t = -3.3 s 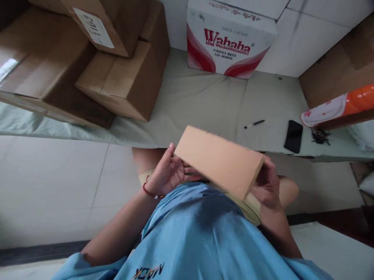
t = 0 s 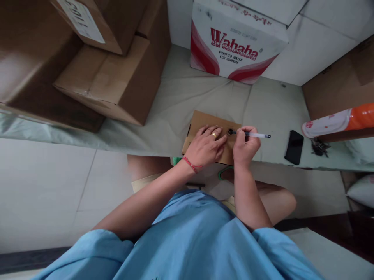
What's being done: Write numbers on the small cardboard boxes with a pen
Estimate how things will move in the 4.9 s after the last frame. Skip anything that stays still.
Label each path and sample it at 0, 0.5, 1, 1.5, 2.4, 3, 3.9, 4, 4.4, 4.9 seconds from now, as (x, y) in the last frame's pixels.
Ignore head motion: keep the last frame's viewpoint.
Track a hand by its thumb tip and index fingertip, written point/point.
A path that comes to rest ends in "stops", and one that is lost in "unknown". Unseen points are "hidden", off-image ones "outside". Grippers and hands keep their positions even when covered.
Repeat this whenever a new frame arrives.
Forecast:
black smartphone: (294, 148) (294, 148) (294, 148) (294, 148) (294, 148) (294, 148) (294, 148) (294, 148) (294, 146) (283, 160)
left hand: (223, 144)/(226, 137) (222, 144)/(225, 139) (223, 145)/(225, 139) (223, 145)/(225, 139) (223, 145)/(225, 140) (223, 145)/(225, 140) (223, 145)/(224, 139) (223, 145)/(224, 139) (223, 145)/(224, 139) (216, 139)/(222, 139)
right hand: (240, 130)/(238, 133) (240, 128)/(239, 130) (239, 129)/(238, 131) (239, 129)/(238, 132) (242, 133)/(239, 136) (244, 133)/(242, 137) (261, 144)/(269, 131) (271, 143)/(285, 135) (281, 150)/(296, 155) (274, 161)/(278, 160)

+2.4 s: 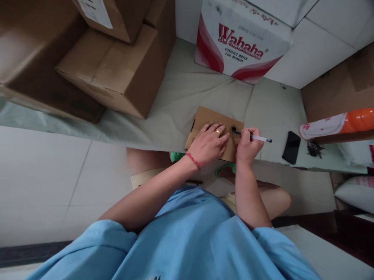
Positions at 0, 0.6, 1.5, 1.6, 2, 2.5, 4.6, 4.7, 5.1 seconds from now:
black and white pen: (253, 137) (253, 137) (261, 132) stops
black smartphone: (292, 148) (292, 148) (292, 148) (292, 148) (293, 147) (283, 159) hidden hidden (300, 149)
left hand: (226, 142)/(228, 137) (226, 142)/(228, 137) (226, 142)/(227, 137) (226, 142)/(227, 137) (226, 142)/(227, 137) (219, 136)/(225, 136) stops
right hand: (245, 131)/(242, 134) (247, 131)/(245, 135) (261, 143)/(269, 131) (270, 143)/(284, 136) (279, 150)/(293, 155) (273, 160)/(276, 160) unknown

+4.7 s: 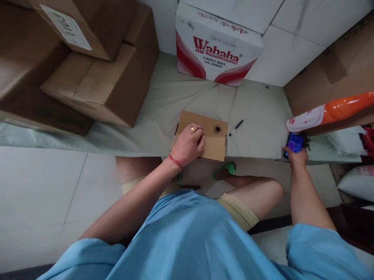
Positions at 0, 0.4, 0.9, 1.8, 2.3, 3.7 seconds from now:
black and white pen: (237, 128) (237, 128) (237, 128) (237, 128) (237, 127) (220, 117)

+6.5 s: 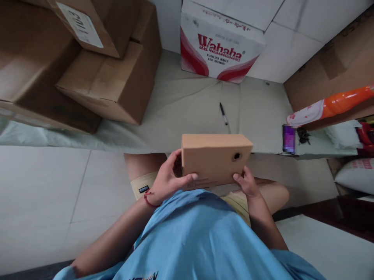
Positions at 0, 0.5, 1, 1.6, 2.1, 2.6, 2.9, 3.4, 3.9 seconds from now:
flat cardboard box with printed text: (215, 159) (192, 157) (198, 151) (284, 105) (305, 89) (297, 93) stops
left hand: (198, 173)/(190, 151) (174, 157)/(175, 159) (171, 150)/(177, 151) (178, 153)/(175, 155) (171, 158)/(169, 162) (174, 156)/(172, 160) (175, 158)/(173, 162) (173, 159)/(171, 163) (169, 155)/(168, 159)
right hand: (232, 175)/(230, 162) (227, 161)/(216, 151) (225, 158)/(220, 149) (293, 118)/(295, 118) (304, 88)/(334, 81) (300, 90)/(328, 87) (293, 97)/(330, 90) (300, 89)/(326, 90) (292, 101)/(297, 97)

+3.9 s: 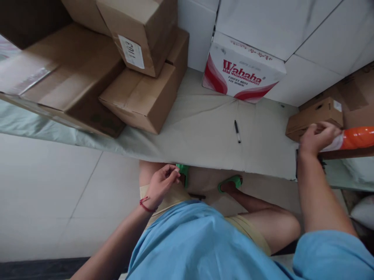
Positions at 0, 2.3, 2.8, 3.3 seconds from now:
long taped cardboard box with white label: (141, 35) (221, 180) (236, 199) (230, 176)
left hand: (182, 168)/(179, 171) (185, 161)/(192, 158) (194, 177)/(199, 157) (213, 202)/(206, 154)
right hand: (309, 127)/(315, 124) (255, 154)/(253, 152) stops

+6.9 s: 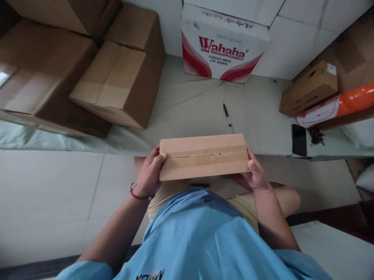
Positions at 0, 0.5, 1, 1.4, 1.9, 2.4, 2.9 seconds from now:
black and white pen: (227, 115) (227, 115) (227, 115) (227, 115) (227, 115) (246, 118) (279, 147)
long taped cardboard box with white label: (204, 157) (205, 145) (207, 150) (208, 148) (202, 151) stops
left hand: (168, 153)/(170, 145) (174, 149)/(168, 137) (166, 165)/(160, 143) (186, 157)/(182, 141) (224, 158)/(234, 154) (227, 157)/(233, 153) (225, 155)/(231, 152)
right hand: (249, 159)/(239, 142) (241, 144)/(239, 128) (240, 163)/(245, 134) (231, 159)/(232, 135) (231, 116)/(234, 113) (245, 114)/(244, 109) (284, 137)/(278, 143)

